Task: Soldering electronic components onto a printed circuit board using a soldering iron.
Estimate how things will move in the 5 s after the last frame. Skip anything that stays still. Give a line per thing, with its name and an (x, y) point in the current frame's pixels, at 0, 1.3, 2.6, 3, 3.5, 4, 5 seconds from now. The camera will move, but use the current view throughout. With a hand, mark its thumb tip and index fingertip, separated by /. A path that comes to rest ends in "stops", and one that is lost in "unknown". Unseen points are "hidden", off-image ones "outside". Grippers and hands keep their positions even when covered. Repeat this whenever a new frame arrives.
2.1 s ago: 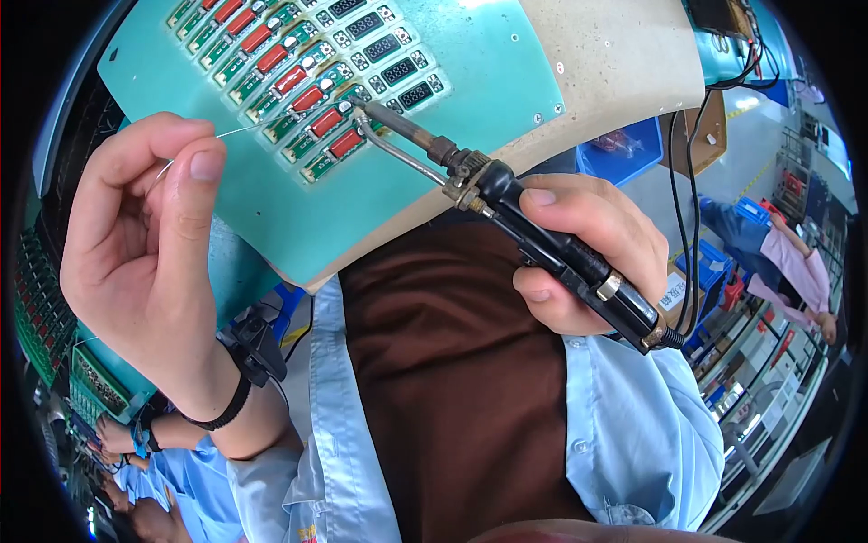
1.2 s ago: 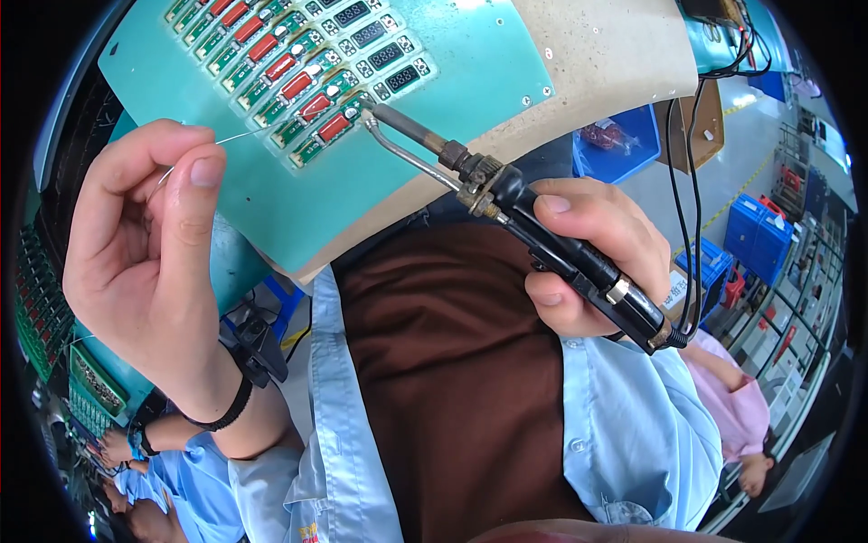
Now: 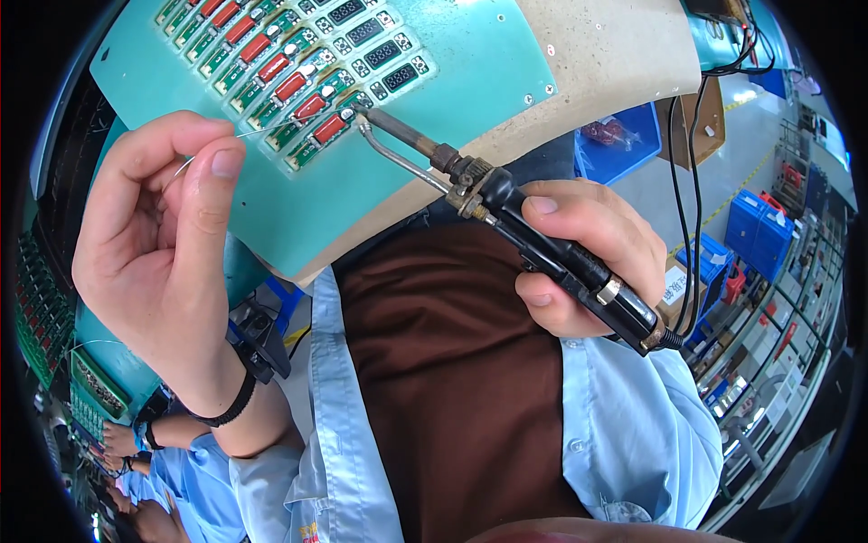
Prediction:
thin solder wire: (241, 136) (145, 321) (189, 343) (216, 352) (411, 441) (299, 312) (224, 184)
green fixture with orange hinged lid: (320, 84) (320, 84) (279, 38) (79, 148) (146, 278) (227, 80) (248, 61)
green circuit board panel with red capacitors: (294, 61) (294, 61) (288, 21) (162, 120) hidden hidden hidden
left hand: (220, 154)/(201, 124) (144, 316)/(136, 319) (234, 128)/(212, 120) (173, 343)/(95, 272) (281, 359)/(271, 357) (172, 240)/(102, 221) (192, 191)/(155, 169)

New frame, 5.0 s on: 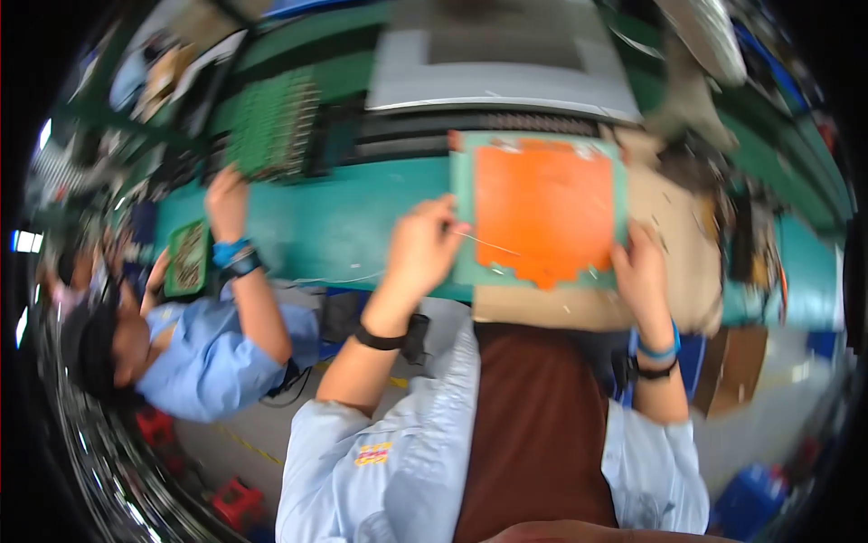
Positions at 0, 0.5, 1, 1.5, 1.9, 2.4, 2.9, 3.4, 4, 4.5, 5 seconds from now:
thin solder wire: (481, 243) (478, 282) hidden hidden hidden hidden (495, 211) (501, 204) (467, 295) hidden hidden
green fixture with orange hinged lid: (540, 210) (545, 207) (547, 212) (550, 210) (547, 227) (542, 217) (552, 222) (559, 225) (533, 208) (551, 209) (551, 209)
green circuit board panel with red capacitors: hidden hidden hidden hidden (541, 239) (531, 221) (557, 206) (580, 237) (657, 240) (598, 211) (518, 62)
left hand: (465, 229)/(457, 199) (490, 275)/(494, 255) (502, 275)/(496, 260) (492, 259)/(497, 233) (494, 212)/(508, 185) (494, 193)/(511, 170) (491, 169)/(504, 152) (492, 162)/(496, 146) (476, 262)/(484, 232) (531, 254)/(538, 234) (485, 81)/(490, 86)
right hand: (620, 244)/(621, 219) (591, 281)/(599, 269) (597, 279)/(596, 271) (611, 279)/(613, 257) (676, 261)/(671, 231) (566, 257)/(563, 228) (572, 237)/(568, 213) (620, 248)/(614, 225) (659, 281)/(649, 249) (609, 261)/(590, 222) (651, 277)/(642, 247)

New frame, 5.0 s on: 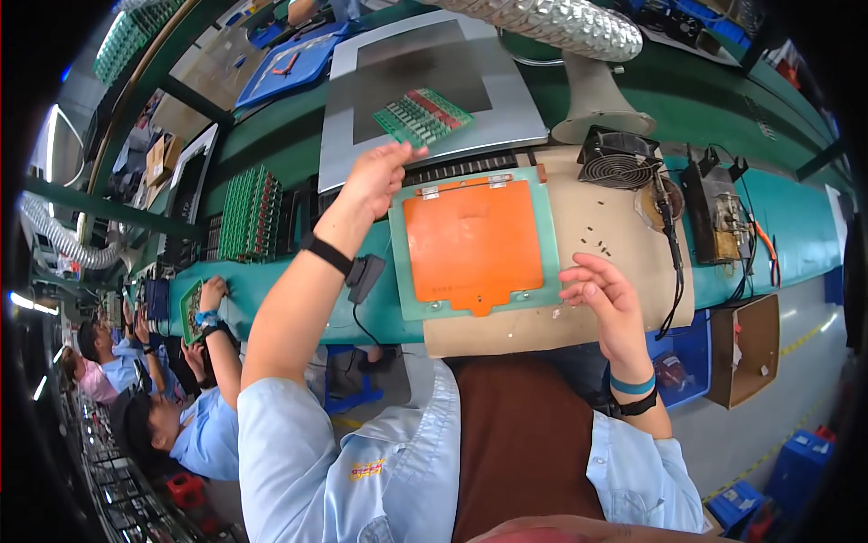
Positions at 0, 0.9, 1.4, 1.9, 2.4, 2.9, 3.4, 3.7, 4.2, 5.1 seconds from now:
thin solder wire: hidden (294, 239) (216, 231) (225, 210) (274, 222) (358, 244) (491, 282) (529, 298) (542, 378) (578, 353)
green circuit board panel with red capacitors: (422, 118) (407, 57) (407, 57) (407, 57) (407, 57) (407, 57) (407, 57) (407, 57) hidden hidden
bunch of small black components: (595, 242) (595, 242) (595, 242) (595, 242) (595, 242) (594, 244) (592, 247) (596, 264) (588, 259) (582, 333)
left hand: (402, 142)/(408, 146) (285, 241)/(294, 222) (218, 231)/(217, 232) (218, 215)/(217, 214) (211, 217)/(211, 210) (226, 268)/(234, 242) (480, 295)/(511, 294) (538, 259)/(574, 273) (569, 351)/(584, 366) (574, 308)/(593, 305)
right hand: (585, 282)/(574, 256) (576, 292)/(564, 271) (583, 287)/(571, 271) (587, 285)/(579, 268) (622, 249)/(616, 220) (588, 237)/(582, 225) (597, 233)/(594, 227) (602, 251)/(593, 238) (600, 263)/(592, 249) (607, 293)/(601, 285)

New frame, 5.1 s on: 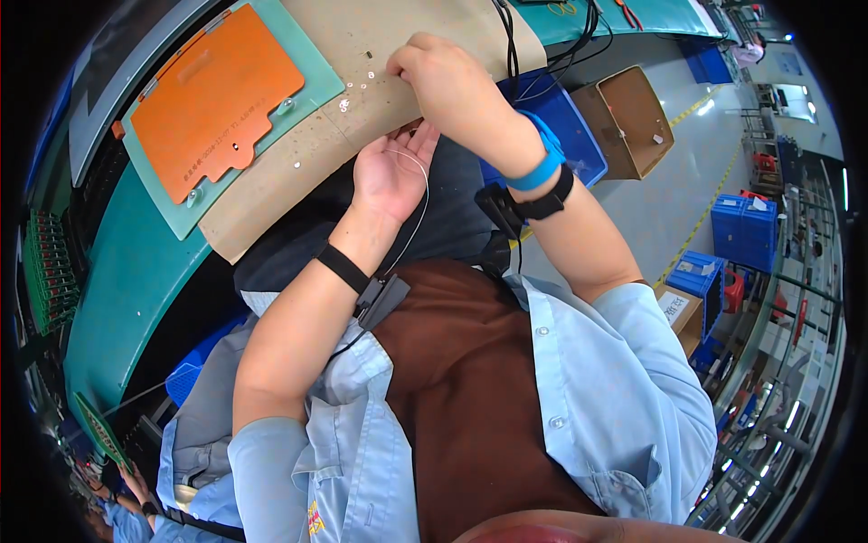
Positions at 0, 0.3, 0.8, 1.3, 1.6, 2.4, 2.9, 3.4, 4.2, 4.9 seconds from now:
thin solder wire: (420, 166) (414, 161) (422, 174) (366, 223) (304, 331) (244, 477) (210, 487) (221, 399) hidden hidden
green fixture with orange hinged lid: (224, 111) (224, 111) (224, 111) (224, 111) (224, 111) (224, 111) (224, 111) (224, 111) (224, 111) (203, 123)
bunch of small black components: (404, 132) (400, 130) (394, 134) (364, 208) (172, 328) (231, 501) hidden hidden hidden hidden
left hand: (383, 116)/(407, 104) (375, 106)/(397, 93) (385, 110)/(403, 102) (360, 173)/(392, 185) (144, 322)/(160, 288) (223, 509)/(217, 513) (194, 507)/(182, 502) (173, 386)/(167, 346) (251, 246)/(249, 226) (184, 190)/(165, 187)
right hand: (409, 68)/(396, 65) (402, 61)/(383, 50) (414, 116)/(391, 113) (428, 119)/(418, 114) (336, 162)/(325, 162) (302, 154)/(288, 158) (309, 155)/(297, 160) (314, 163)/(299, 166) (351, 151)/(328, 138) (288, 91)/(276, 59)

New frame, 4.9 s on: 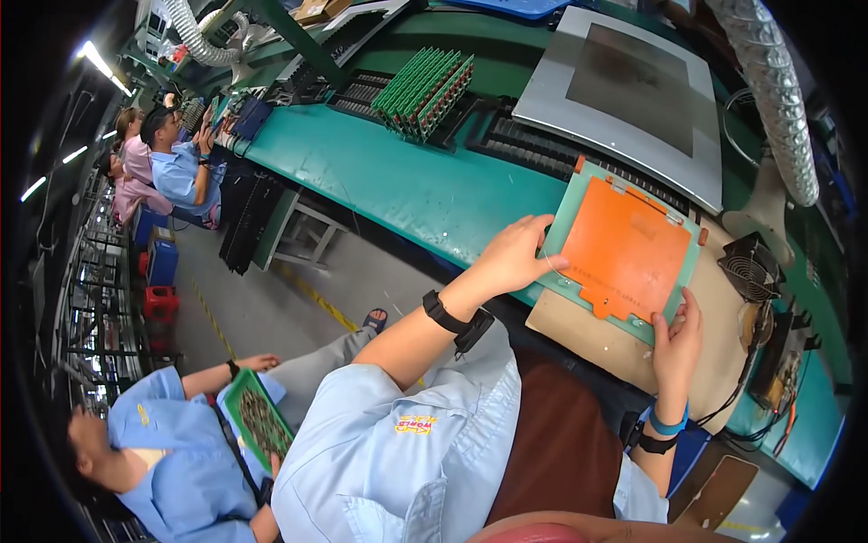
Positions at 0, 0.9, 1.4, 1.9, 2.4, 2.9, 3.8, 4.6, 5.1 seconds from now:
thin solder wire: hidden (514, 354) (597, 400) (564, 280) (525, 202) (521, 210) (514, 224) (478, 221) (539, 253)
green fixture with orange hinged lid: (624, 252) (670, 278) (666, 287) (659, 288) (618, 292) (616, 264) (616, 250) (643, 277) (698, 285)
left hand: (561, 256)/(551, 223) (566, 308)/(586, 262) (606, 356)/(649, 348) (573, 248)/(598, 223) (525, 192)/(537, 179) (525, 192)/(535, 174) (534, 220)/(537, 195) (545, 196)/(563, 179) (553, 217)/(563, 185)
right hand: (663, 316)/(686, 290) (630, 347)/(670, 298) (628, 365)/(646, 305) (657, 339)/(650, 305) (670, 328)/(641, 308) (678, 288)/(652, 280) (666, 289)/(682, 263) (705, 336)/(723, 296) (751, 382)/(764, 362)

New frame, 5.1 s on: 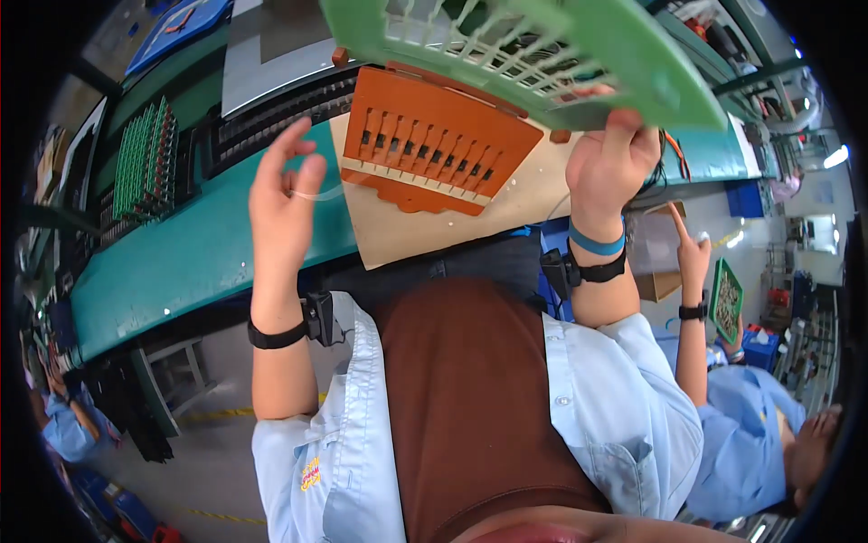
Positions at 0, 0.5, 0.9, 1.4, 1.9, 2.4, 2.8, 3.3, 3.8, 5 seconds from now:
thin solder wire: (323, 195) (302, 231) hidden hidden hidden (302, 236) (341, 215) hidden hidden (344, 206)
green fixture with orange hinged lid: (475, 88) (439, 78) (409, 93) (319, 95) (351, 132) (401, 159) (453, 196) (459, 214) (450, 199) (435, 215)
left hand: (305, 156)/(297, 127) (302, 221)/(296, 202) (276, 217)/(283, 185) (268, 213)/(280, 179) (281, 217)/(288, 204) (304, 207)/(323, 208) (339, 206)/(342, 214) (232, 238)/(260, 219) (284, 272)/(300, 256) (350, 225)/(346, 194)
right hand: (598, 108)/(593, 85) (604, 117)/(555, 95) (535, 91)/(499, 90) (549, 163)/(535, 152) (446, 214)/(432, 186) (548, 118)/(553, 87) (507, 132)/(488, 109) (561, 165)/(547, 140) (548, 177)/(532, 168) (529, 265)/(514, 257)

